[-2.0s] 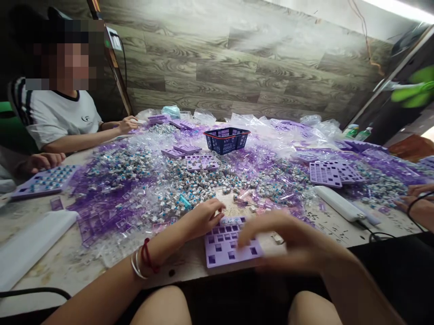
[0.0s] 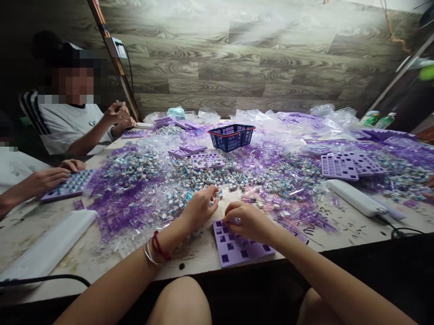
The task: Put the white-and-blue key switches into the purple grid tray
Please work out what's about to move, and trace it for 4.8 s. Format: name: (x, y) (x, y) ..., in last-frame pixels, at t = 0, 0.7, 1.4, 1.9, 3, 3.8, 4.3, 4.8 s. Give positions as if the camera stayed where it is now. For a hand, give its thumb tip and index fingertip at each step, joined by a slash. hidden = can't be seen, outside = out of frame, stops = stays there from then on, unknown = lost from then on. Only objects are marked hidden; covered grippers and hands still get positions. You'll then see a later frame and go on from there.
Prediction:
left hand: (216, 200)/(218, 196) (217, 199)/(219, 190) (227, 208)/(226, 203) (231, 212)/(229, 207) (230, 215)/(228, 210) (228, 216)/(227, 214) (222, 213)/(226, 216) (214, 204)/(222, 204)
right hand: (230, 224)/(222, 224) (228, 222)/(224, 229) (241, 213)/(236, 211) (236, 213)/(231, 211) (234, 215)/(233, 219) (233, 215)/(230, 220) (244, 192)/(237, 191) (238, 189)/(232, 188)

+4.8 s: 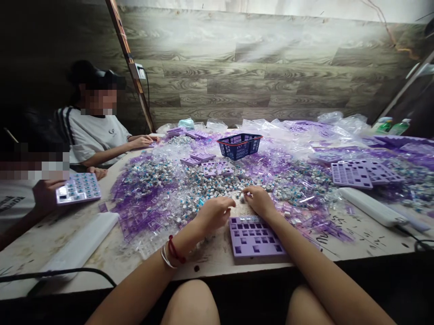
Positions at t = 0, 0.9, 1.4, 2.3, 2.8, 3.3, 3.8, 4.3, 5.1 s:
left hand: (226, 209)/(233, 209) (202, 193)/(203, 196) (203, 194)/(206, 196) (200, 196)/(206, 194) (247, 219)/(243, 214) (250, 222)/(241, 217) (244, 214)/(238, 213) (244, 216)/(238, 215) (244, 219)/(240, 218)
right hand: (248, 196)/(242, 194) (275, 224)/(266, 228) (274, 223)/(268, 225) (278, 234)/(266, 222) (261, 224)/(253, 217) (257, 220)/(252, 220) (272, 220)/(266, 218) (270, 223)/(265, 222) (270, 222)/(262, 224)

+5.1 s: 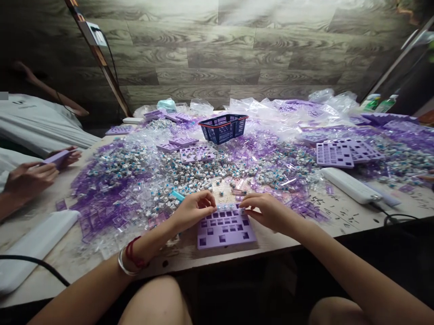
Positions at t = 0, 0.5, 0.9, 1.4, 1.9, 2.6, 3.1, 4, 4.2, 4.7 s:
left hand: (217, 209)/(214, 209) (217, 209)/(215, 209) (214, 214)/(217, 214) (234, 212)/(234, 207) (241, 215)/(241, 207) (243, 214)/(243, 210) (242, 213)/(242, 211) (243, 216)/(240, 212) (241, 214)/(240, 212) (243, 213)/(244, 211)
right hand: (246, 210)/(238, 213) (247, 209)/(248, 221) (247, 211)/(244, 223) (247, 212)/(243, 215) (249, 211)/(244, 209) (247, 211)/(241, 211) (246, 212)/(244, 217) (245, 214)/(243, 214) (246, 213)/(244, 214) (246, 213)/(245, 218)

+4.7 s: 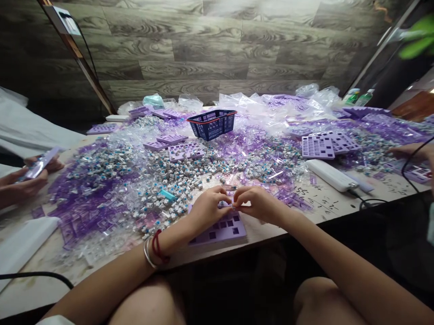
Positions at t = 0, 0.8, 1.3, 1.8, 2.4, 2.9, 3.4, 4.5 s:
left hand: (232, 208)/(233, 206) (231, 209)/(235, 208) (231, 209)/(235, 209) (235, 208)/(237, 209) (233, 211)/(231, 215) (199, 174)/(205, 172) (181, 199)/(185, 199) (205, 209)/(204, 201)
right hand: (235, 208)/(234, 213) (236, 207)/(234, 212) (235, 208)/(233, 214) (234, 207)/(233, 213) (231, 208)/(236, 217) (233, 198)/(229, 203) (192, 198)/(184, 199) (206, 206)/(204, 206)

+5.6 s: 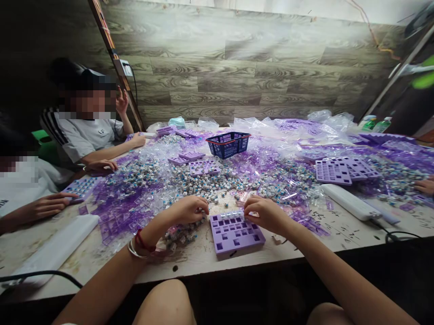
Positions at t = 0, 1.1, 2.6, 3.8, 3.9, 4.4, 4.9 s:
purple grid tray: (236, 232) (236, 232) (230, 234) (225, 236) (225, 236) stops
left hand: (199, 214)/(209, 217) (207, 213)/(206, 220) (204, 213)/(211, 216) (227, 226)/(232, 222) (227, 227)/(232, 226) (233, 238)/(241, 228) (230, 235)/(241, 227)
right hand: (247, 215)/(245, 220) (255, 217)/(250, 217) (250, 222)/(245, 221) (243, 220)/(240, 219) (243, 221)/(239, 221) (247, 211)/(246, 211) (248, 212)/(246, 212)

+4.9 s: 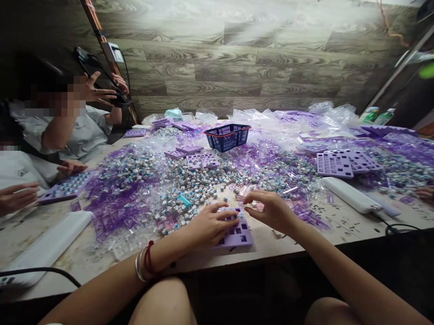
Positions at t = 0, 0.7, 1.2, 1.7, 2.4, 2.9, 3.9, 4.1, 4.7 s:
left hand: (229, 231)/(240, 222) (220, 226)/(239, 224) (216, 219)/(234, 222) (220, 224)/(237, 223) (223, 223)/(237, 222) (229, 226)/(240, 221) stops
right hand: (247, 207)/(245, 207) (247, 206)/(245, 206) (241, 216)/(239, 215) (238, 217)/(236, 217) (244, 213)/(241, 213) stops

